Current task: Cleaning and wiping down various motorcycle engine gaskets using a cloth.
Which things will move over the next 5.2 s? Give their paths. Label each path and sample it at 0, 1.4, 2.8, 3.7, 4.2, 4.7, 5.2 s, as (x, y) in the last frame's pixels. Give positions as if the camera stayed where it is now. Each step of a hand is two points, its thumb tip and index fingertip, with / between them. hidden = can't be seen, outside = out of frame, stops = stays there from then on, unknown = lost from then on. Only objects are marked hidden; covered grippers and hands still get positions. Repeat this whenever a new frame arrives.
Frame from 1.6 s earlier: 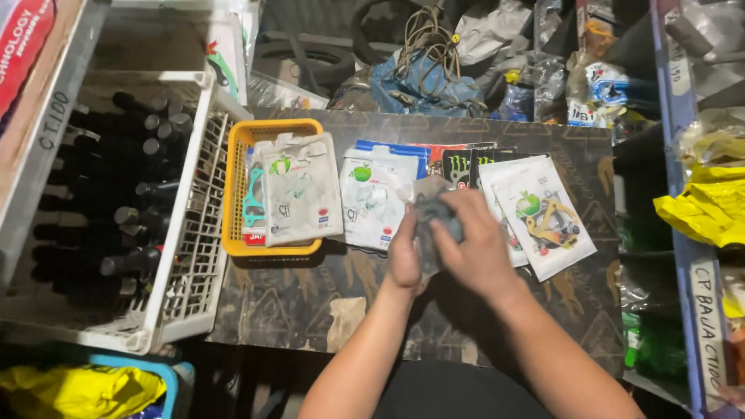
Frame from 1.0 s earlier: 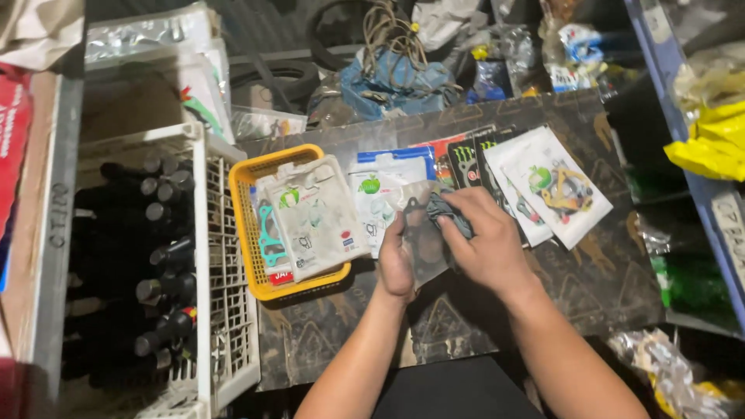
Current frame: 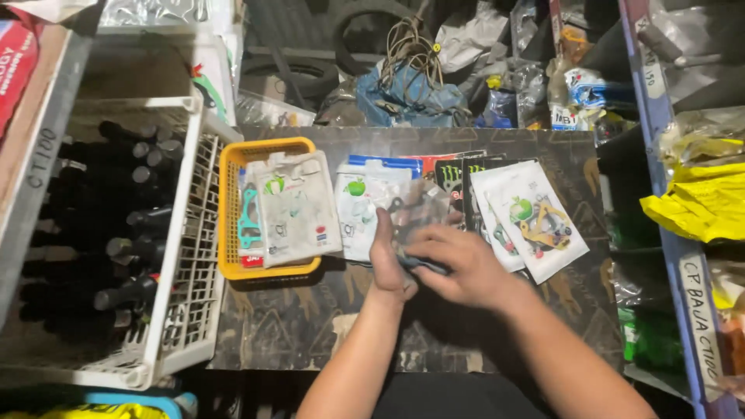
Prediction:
blue-grey cloth: (417, 261) (443, 240) (426, 249) (379, 254) (454, 219) (437, 246) (405, 234)
clear packet with dark gasket: (417, 223) (429, 230) (427, 228) (397, 225) (428, 224) (431, 216) (391, 232)
left hand: (370, 200)/(431, 196) (378, 206)/(432, 195) (377, 201)/(440, 195) (357, 192)/(411, 198) (385, 191)/(432, 187) (378, 189)/(449, 182) (349, 193)/(404, 191)
right hand: (414, 267)/(405, 251) (447, 245)/(444, 232) (424, 260)/(423, 247) (370, 255)/(374, 240) (440, 225)/(451, 199) (428, 257)/(427, 246) (394, 238)/(406, 231)

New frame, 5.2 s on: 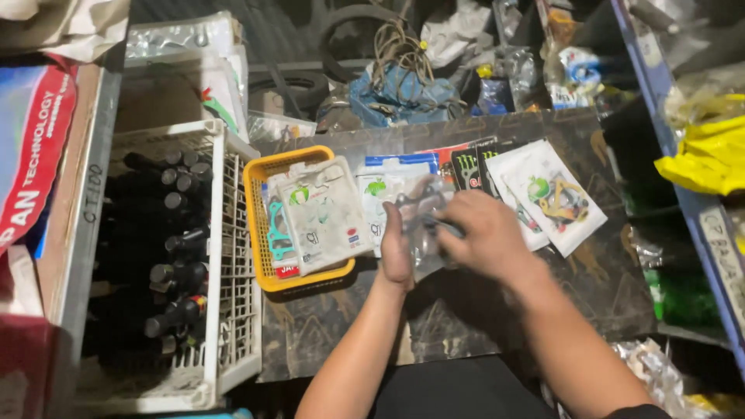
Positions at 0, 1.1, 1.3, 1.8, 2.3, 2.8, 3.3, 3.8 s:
blue-grey cloth: (442, 223) (517, 232) (493, 245) (440, 223) (430, 223) (506, 225) (478, 217) (452, 210)
clear packet with dark gasket: (426, 225) (476, 223) (471, 215) (434, 217) (416, 221) (462, 213) (458, 215) (418, 223)
left hand: (381, 191)/(431, 183) (431, 196)/(462, 185) (423, 195)/(467, 184) (390, 191)/(437, 182) (373, 185)/(430, 182) (420, 182)/(463, 181) (420, 194)/(453, 185) (380, 191)/(432, 185)
right hand: (432, 229)/(442, 221) (514, 237)/(506, 225) (493, 256)/(483, 240) (438, 226)/(438, 213) (425, 228)/(435, 221) (498, 227)/(496, 220) (472, 218)/(471, 205) (448, 210)/(446, 197)

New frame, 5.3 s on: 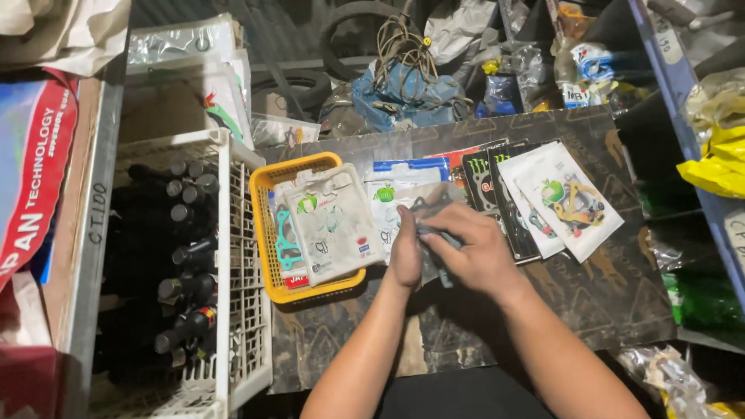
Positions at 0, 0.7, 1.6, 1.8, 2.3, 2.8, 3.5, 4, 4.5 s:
blue-grey cloth: (436, 241) (517, 225) (454, 242) (461, 232) (489, 223) (479, 241) (460, 230) (492, 229) (475, 248)
clear packet with dark gasket: (428, 227) (476, 216) (444, 220) (434, 227) (464, 219) (458, 218) (435, 223) (463, 221) (455, 219)
left hand: (394, 196)/(439, 196) (434, 194)/(475, 189) (430, 180)/(451, 177) (409, 192)/(446, 191) (445, 174)/(456, 190) (435, 183)/(438, 177) (399, 206)/(440, 188) (437, 177)/(465, 182) (429, 182)/(448, 190)
right hand: (424, 236)/(424, 229) (500, 219)/(500, 214) (447, 238)/(447, 232) (451, 227)/(456, 222) (482, 223)/(483, 216) (475, 237)/(473, 228) (449, 228)/(452, 220) (480, 229)/(482, 220) (468, 244)/(465, 237)

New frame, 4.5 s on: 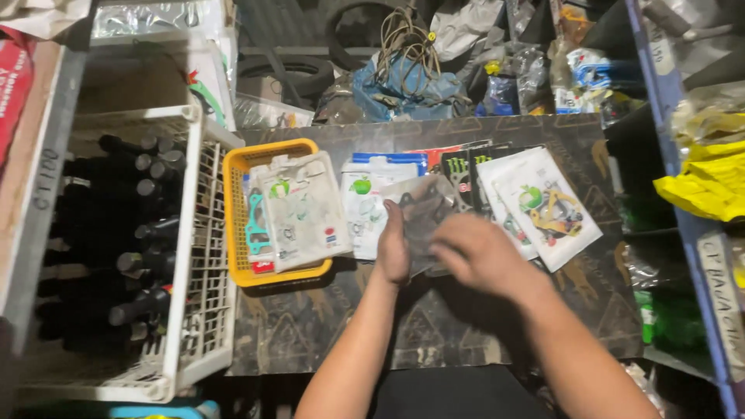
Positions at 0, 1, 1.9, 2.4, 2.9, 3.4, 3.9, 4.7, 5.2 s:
blue-grey cloth: (445, 251) (454, 240) (402, 259) (496, 236) (524, 254) (406, 245) (408, 245) (514, 241) (501, 242)
clear packet with dark gasket: (421, 221) (433, 220) (408, 223) (439, 230) (455, 215) (363, 203) (261, 209) stops
white packet with yellow gasket: (547, 211) (547, 211) (547, 211) (547, 211) (547, 211) (547, 211) (547, 211) (488, 197) (452, 217)
left hand: (396, 182)/(422, 191) (406, 202)/(447, 191) (369, 181)/(405, 189) (425, 195)/(436, 205) (465, 202)/(450, 194) (350, 220)/(314, 201) (375, 207)/(358, 187) (510, 214)/(492, 194) (458, 232)/(439, 205)
right hand: (437, 247)/(435, 239) (445, 229)/(443, 222) (394, 255)/(393, 246) (476, 226)/(497, 225) (496, 225)/(495, 222) (383, 216)/(383, 216) (397, 213)/(396, 207) (503, 226)/(510, 201) (457, 236)/(495, 208)

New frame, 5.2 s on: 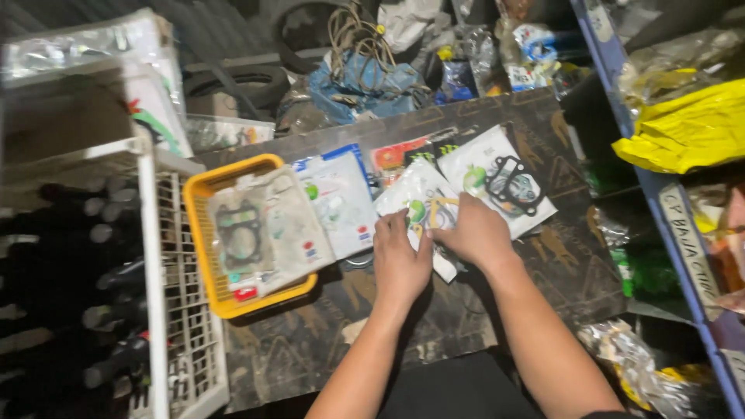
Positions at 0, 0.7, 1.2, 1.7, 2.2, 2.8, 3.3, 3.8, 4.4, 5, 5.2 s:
blue-grey cloth: (475, 237) (458, 242) (456, 233) (336, 218) (391, 186) (421, 208) (414, 186) (402, 222) (405, 243) (370, 240) (369, 255)
white packet with yellow gasket: (424, 218) (414, 222) (405, 217) (380, 212) (407, 229) (437, 229) (400, 239) (393, 235) (406, 227) (376, 223) (363, 219)
left hand: (430, 235)/(408, 210) (419, 248)/(387, 217) (397, 234)/(381, 212) (375, 226)/(370, 203) (385, 238)/(384, 211) (417, 246)/(407, 215) (364, 248)/(376, 220) (353, 241)/(371, 225) (378, 239)/(387, 214) (339, 227)/(354, 214) (322, 228)/(333, 209)
right hand: (431, 236)/(464, 202) (442, 216)/(453, 208) (434, 209)/(439, 194) (349, 244)/(344, 226) (383, 197)/(388, 171) (414, 216)/(420, 209) (398, 201)/(419, 171) (387, 223)/(395, 214) (403, 253)/(395, 238) (359, 241)/(355, 228) (363, 256)/(364, 244)

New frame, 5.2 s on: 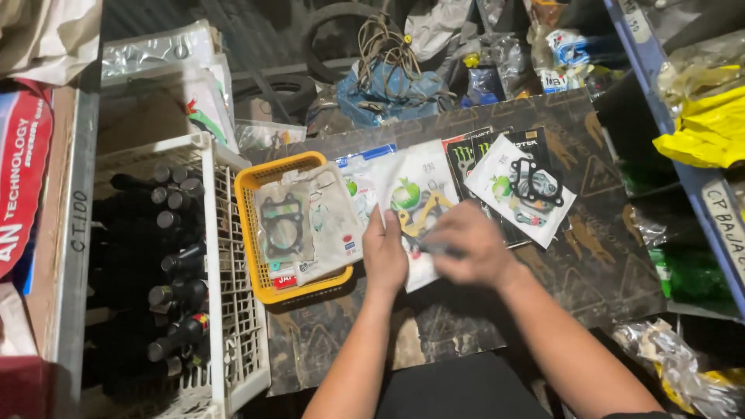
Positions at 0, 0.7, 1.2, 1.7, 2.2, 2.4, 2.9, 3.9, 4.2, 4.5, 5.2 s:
blue-grey cloth: (433, 244) (489, 211) (460, 194) (438, 221) (478, 221) (519, 182) (449, 213) (502, 194) (471, 244) (433, 242) (451, 234)
white packet with yellow gasket: (419, 213) (464, 212) (444, 226) (427, 217) (480, 209) (497, 214) (444, 211) (471, 215) (451, 208) (433, 210) (457, 223)
left hand: (388, 217)/(396, 200) (436, 215)/(440, 196) (414, 222)/(417, 204) (404, 213)/(409, 199) (452, 212)/(454, 193) (466, 215)/(472, 198) (417, 210)/(428, 196) (440, 214)/(447, 202) (419, 216)/(420, 202) (401, 215)/(407, 202) (426, 216)/(436, 205)
right hand: (426, 245)/(429, 234) (476, 217)/(475, 208) (448, 200)/(451, 188) (418, 226)/(426, 202) (480, 229)/(477, 218) (509, 189)/(509, 176) (434, 217)/(434, 209) (488, 192)/(485, 188) (472, 259)/(467, 249) (434, 264)/(426, 255) (456, 249)/(446, 239)

